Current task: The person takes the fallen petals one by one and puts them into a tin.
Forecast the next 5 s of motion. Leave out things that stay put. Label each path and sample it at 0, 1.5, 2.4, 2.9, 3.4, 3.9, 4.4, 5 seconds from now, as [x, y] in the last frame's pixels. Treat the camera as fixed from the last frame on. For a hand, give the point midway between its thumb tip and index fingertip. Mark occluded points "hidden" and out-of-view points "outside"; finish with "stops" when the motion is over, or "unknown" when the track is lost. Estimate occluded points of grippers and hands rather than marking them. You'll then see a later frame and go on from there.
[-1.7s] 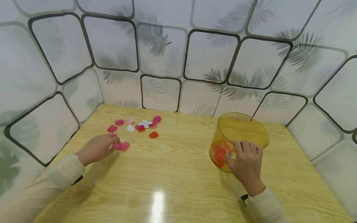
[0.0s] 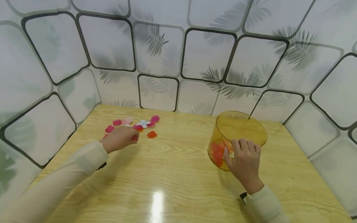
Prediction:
red petal: [152, 134] [152, 134] [152, 134] [152, 134] [152, 134] [153, 135] [154, 134] [177, 120]
left hand: [136, 142] [235, 120] [189, 141] [153, 161] [150, 136] [153, 136] [153, 134] [175, 120]

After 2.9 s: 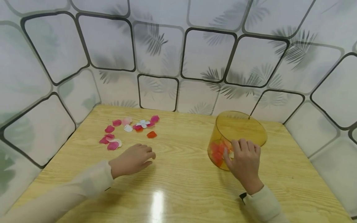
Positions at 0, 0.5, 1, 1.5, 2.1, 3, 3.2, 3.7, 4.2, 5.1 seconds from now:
red petal: [152, 134] [152, 134] [152, 135] [153, 134] [176, 120] [231, 123] [231, 123] hidden hidden hidden
left hand: [153, 162] [150, 136] [153, 136] [152, 134] [175, 120] [228, 121] [228, 121] [229, 120] [206, 134] [116, 138]

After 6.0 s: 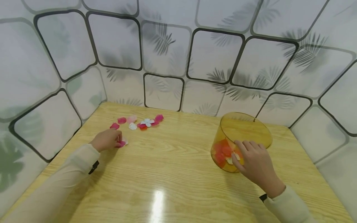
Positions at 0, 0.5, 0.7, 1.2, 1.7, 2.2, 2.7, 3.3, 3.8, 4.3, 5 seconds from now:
pink petal: [120, 144] [121, 144] [125, 136] [200, 117] [233, 125] hidden hidden hidden hidden hidden hidden
round white petal: [125, 142] [125, 142] [125, 142] [125, 142] [125, 142] [125, 142] [125, 142] [125, 142] [129, 138] [131, 138] [149, 127]
left hand: [121, 143] [122, 140] [128, 134] [198, 115] [233, 121] [238, 126] [195, 134] [136, 135] [127, 137] [128, 135] [147, 126]

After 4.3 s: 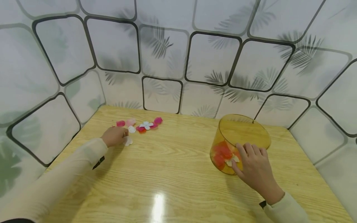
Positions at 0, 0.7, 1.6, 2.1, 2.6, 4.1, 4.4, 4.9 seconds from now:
round white petal: [128, 141] [146, 130] [208, 114] [239, 124] hidden hidden hidden hidden
left hand: [127, 138] [146, 128] [210, 113] [237, 120] [245, 130] [128, 140] [114, 138] [114, 137]

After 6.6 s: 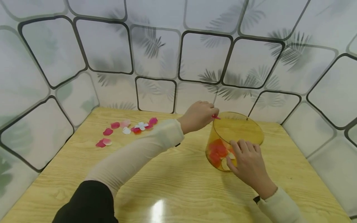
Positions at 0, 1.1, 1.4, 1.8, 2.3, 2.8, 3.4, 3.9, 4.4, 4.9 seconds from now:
small white petal: [127, 131] [127, 131] [127, 131] [127, 131] [128, 131] [128, 131] [128, 130] [135, 124] [196, 116] hidden
left hand: [214, 119] [199, 131] [165, 133] [129, 132] [129, 132] [130, 131] [128, 130] [137, 123] [196, 118] [231, 126]

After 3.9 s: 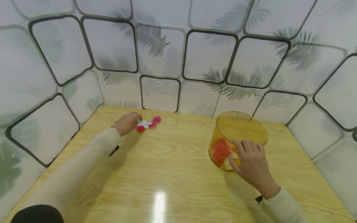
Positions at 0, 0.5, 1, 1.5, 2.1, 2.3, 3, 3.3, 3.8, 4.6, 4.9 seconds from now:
small white petal: [139, 122] [200, 115] hidden hidden hidden hidden hidden hidden hidden hidden hidden
left hand: [141, 121] [200, 117] [235, 125] [217, 129] [151, 136] [130, 136] [113, 139] [116, 138] [119, 139] [116, 137] [119, 133]

